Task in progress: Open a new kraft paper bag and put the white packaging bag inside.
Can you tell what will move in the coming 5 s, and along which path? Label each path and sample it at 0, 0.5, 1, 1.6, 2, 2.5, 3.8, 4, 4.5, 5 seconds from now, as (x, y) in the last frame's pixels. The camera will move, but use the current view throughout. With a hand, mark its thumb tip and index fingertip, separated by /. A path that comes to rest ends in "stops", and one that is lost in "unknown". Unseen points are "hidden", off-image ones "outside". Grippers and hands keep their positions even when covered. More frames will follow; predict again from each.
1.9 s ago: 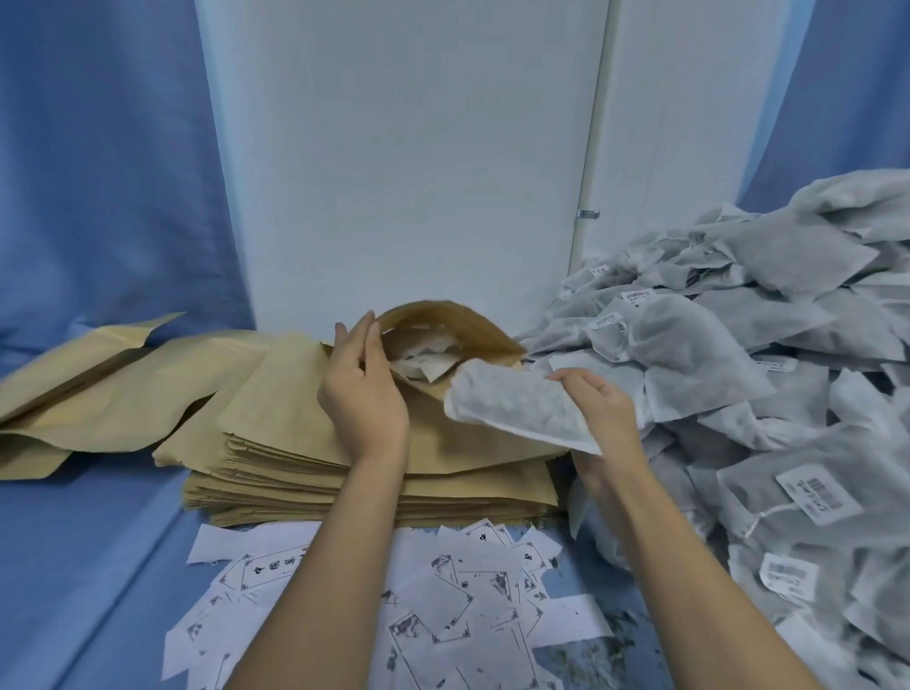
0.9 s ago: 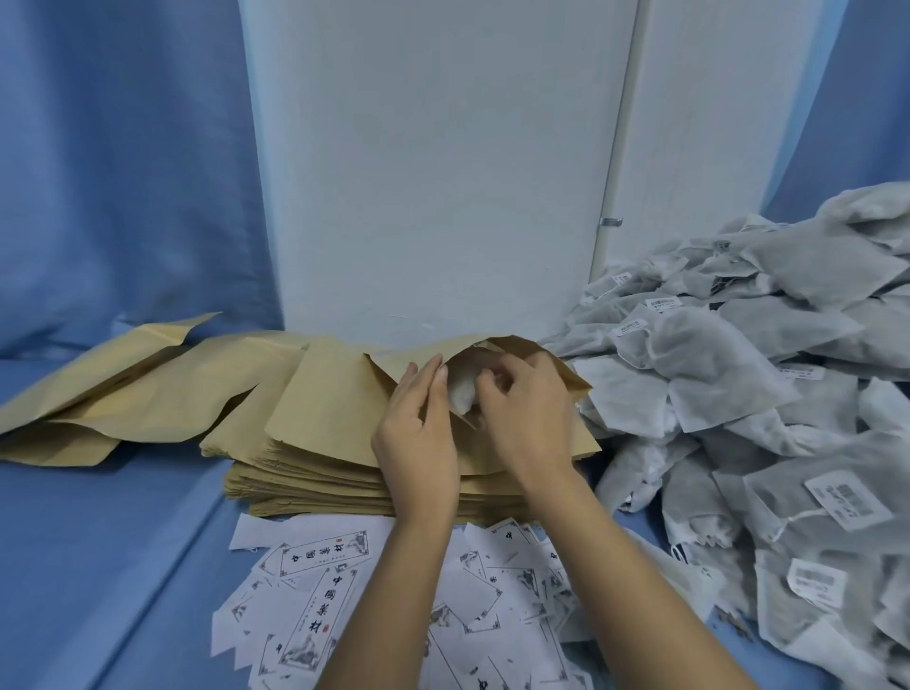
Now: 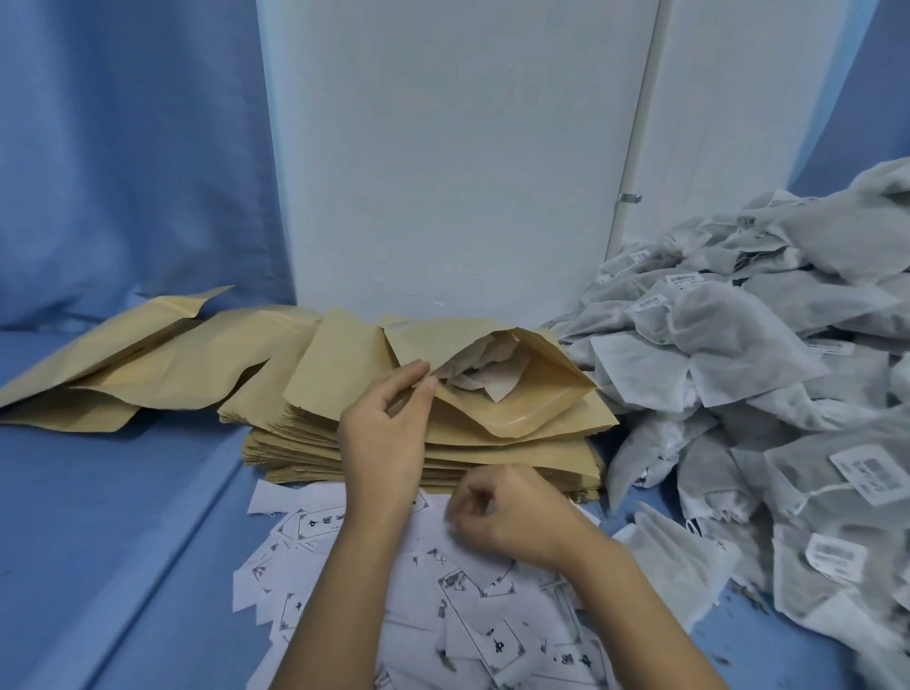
kraft paper bag: (486, 370) (481, 373) (480, 374) (477, 367) (479, 364) (483, 378) (477, 385) (473, 385) (448, 383) (421, 380)
printed paper label: hidden (442, 512) (445, 504) (463, 399) hidden hidden hidden hidden hidden hidden
left hand: (432, 375)/(432, 359) (419, 372)/(421, 358) (417, 375)/(420, 359) (418, 376)/(423, 363) (422, 375)/(428, 363) (439, 395)/(415, 388) (419, 411)/(401, 422) (414, 406)/(404, 424) (435, 409)/(431, 427) (454, 415)/(448, 438)
right hand: (452, 519)/(451, 524) (471, 505)/(448, 504) (464, 482)/(458, 472) (478, 405)/(470, 401) (502, 392)/(490, 403) (442, 399)/(438, 460) (479, 410)/(486, 432) (469, 417)/(478, 436) (473, 416)/(482, 440) (467, 423)/(486, 443)

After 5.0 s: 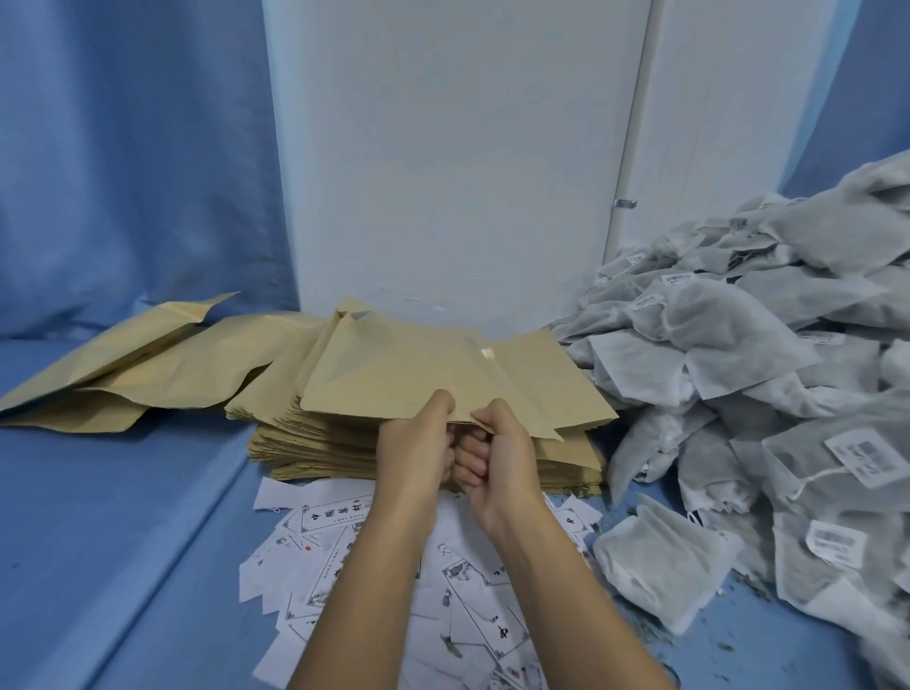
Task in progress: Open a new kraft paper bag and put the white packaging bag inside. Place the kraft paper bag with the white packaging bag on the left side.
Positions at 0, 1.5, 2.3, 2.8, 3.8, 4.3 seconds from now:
kraft paper bag: (424, 373) (391, 362) (417, 371) (446, 379) (436, 375) (352, 350)
left hand: (457, 406)/(451, 427) (450, 416)/(447, 443) (443, 413)/(458, 450) (442, 420)/(443, 443) (370, 387)/(391, 407) (347, 382)/(334, 375)
right hand: (469, 416)/(488, 434) (459, 421)/(465, 436) (462, 420)/(461, 435) (464, 426)/(480, 441) (520, 416)/(498, 421) (451, 399)/(466, 371)

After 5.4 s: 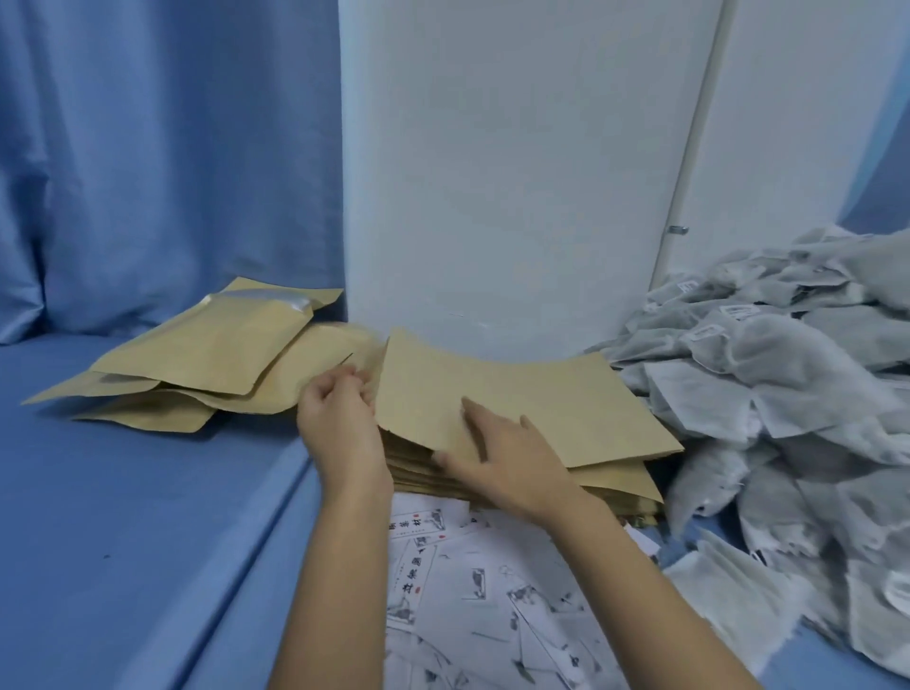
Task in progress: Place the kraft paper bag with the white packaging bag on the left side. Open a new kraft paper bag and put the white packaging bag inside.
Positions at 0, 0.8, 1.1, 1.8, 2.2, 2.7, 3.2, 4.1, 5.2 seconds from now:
kraft paper bag: (512, 403) (579, 240) (554, 410) (565, 417) (560, 414) (568, 415) (556, 414) (553, 415) (564, 417)
left hand: (350, 384)/(356, 364) (428, 372)/(458, 291) (524, 434)/(551, 404) (534, 438)/(545, 429) (522, 433)/(535, 417) (542, 428)/(546, 429) (531, 442)/(536, 432) (450, 433)/(468, 389) (495, 465)/(506, 453)
right hand: (438, 448)/(460, 404) (492, 468)/(486, 387) (542, 444)/(554, 428) (547, 453)/(569, 438) (539, 452)/(561, 441) (537, 444)/(551, 434) (540, 462)/(552, 450) (603, 442)/(590, 447) (593, 450)/(565, 393)

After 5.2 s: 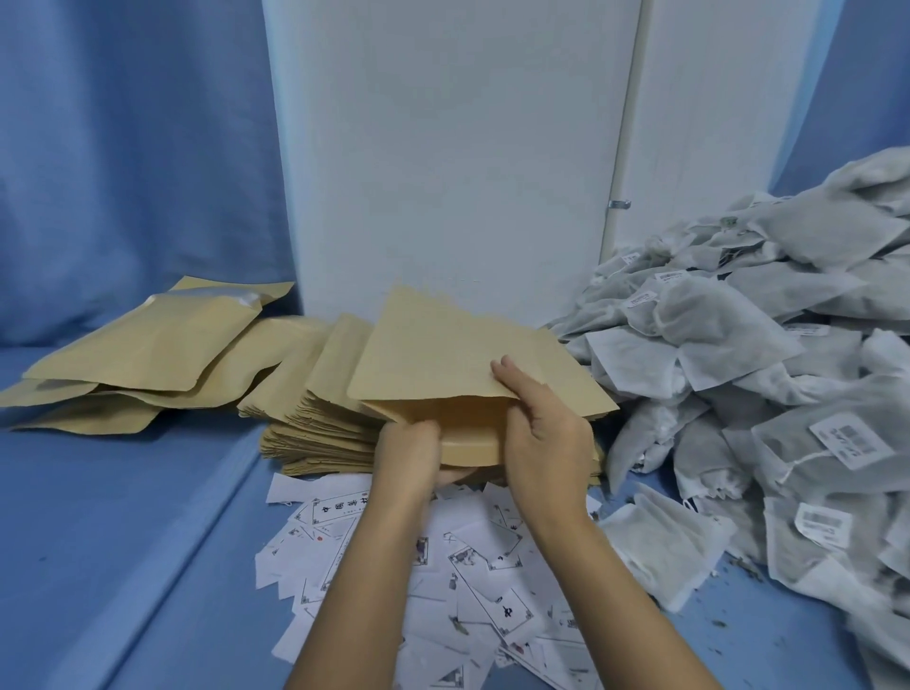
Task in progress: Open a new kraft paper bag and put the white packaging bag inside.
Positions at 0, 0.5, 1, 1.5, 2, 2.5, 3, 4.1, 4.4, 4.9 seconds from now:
kraft paper bag: (455, 370) (449, 370) (456, 368) (462, 378) (460, 379) (466, 378) (473, 382) (533, 388) stops
white sachet: (664, 546) (664, 546) (664, 546) (664, 546) (664, 546) (664, 546) (664, 546) (641, 557) (621, 542) (603, 519)
left hand: (436, 438)/(446, 425) (390, 393)/(370, 348) (392, 418)/(383, 356) (371, 422)/(360, 355) (385, 393)/(364, 351) (401, 421)/(395, 383) (476, 389)/(447, 324) (470, 362)/(475, 328) stops
right hand: (526, 414)/(495, 361) (550, 412)/(515, 367) (546, 415)/(530, 361) (536, 430)/(513, 374) (531, 422)/(499, 375) (545, 411)/(518, 362) (540, 393)/(530, 367) (596, 486)/(622, 524) (623, 425)/(631, 487) (628, 454)/(625, 426)

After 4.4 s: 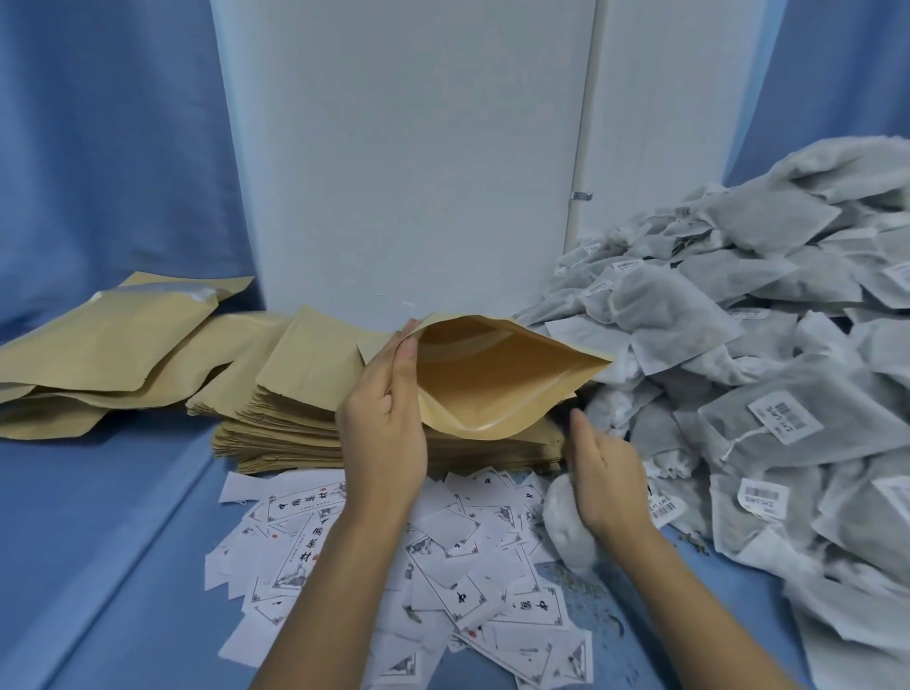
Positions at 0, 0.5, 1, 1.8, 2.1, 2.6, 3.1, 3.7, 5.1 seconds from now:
kraft paper bag: (481, 370) (486, 374) (483, 372) (481, 368) (480, 364) (469, 351) (427, 364) (454, 365) (487, 345)
white sachet: (572, 524) (556, 502) (556, 502) (556, 502) (556, 502) (522, 556) (520, 468) (466, 405) hidden
white sachet: (611, 410) (609, 416) (597, 413) (533, 505) (529, 506) (506, 510) (529, 428) (468, 392) hidden
left hand: (407, 345)/(418, 314) (415, 347)/(424, 318) (410, 344)/(417, 315) (403, 340)/(415, 316) (396, 340)/(413, 326) (376, 330)/(396, 317) (401, 362)/(397, 329) (450, 368)/(447, 331) (409, 325)/(419, 305)
right hand: (575, 410)/(585, 470) (584, 439)/(582, 412) (586, 415)/(621, 407) (543, 477)/(512, 465) (544, 487)/(516, 468) (512, 497)/(494, 452) (529, 433)/(503, 421) (469, 402)/(460, 382) (634, 372)/(674, 330)

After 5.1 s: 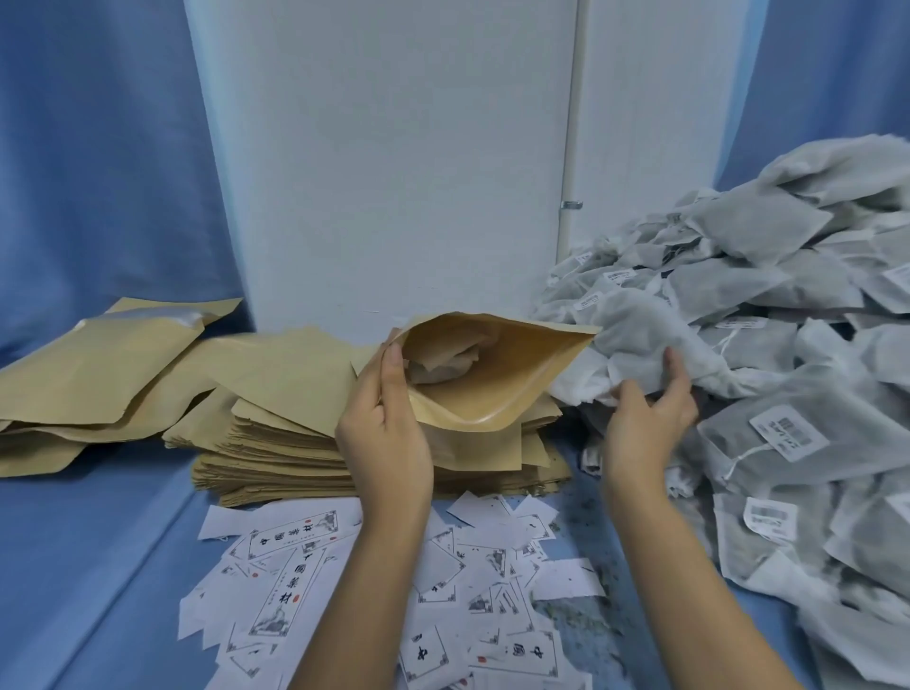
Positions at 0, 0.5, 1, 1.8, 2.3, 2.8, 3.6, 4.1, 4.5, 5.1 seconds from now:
kraft paper bag: (469, 367) (467, 365) (452, 355) (421, 340) (418, 381) (426, 378) (441, 382) (442, 379) (457, 372) (471, 366)
white sachet: (647, 341) (604, 322) (570, 355) (521, 399) (522, 370) (503, 411) hidden hidden hidden hidden
white sachet: (580, 377) (580, 377) (557, 380) (473, 436) (517, 425) (507, 450) hidden hidden hidden hidden
white sachet: hidden (637, 374) (637, 374) (637, 374) (637, 374) (637, 374) (637, 374) (637, 374) (636, 373) (619, 351)
left hand: (385, 350)/(397, 327) (372, 349)/(394, 335) (350, 344)/(371, 326) (317, 340)/(329, 313) (417, 375)/(407, 342) (426, 369)/(421, 343) (452, 374)/(446, 347) (450, 372)/(446, 340) (425, 343)/(429, 315) (416, 332)/(424, 317)
right hand: (628, 387)/(667, 342) (613, 379)/(617, 338) (554, 391)/(582, 342) (594, 364)/(561, 398) (586, 345)/(557, 362) (589, 350)/(547, 385) (452, 386)/(450, 407) (445, 384)/(443, 411) (631, 391)/(617, 380) (607, 384)/(602, 365)

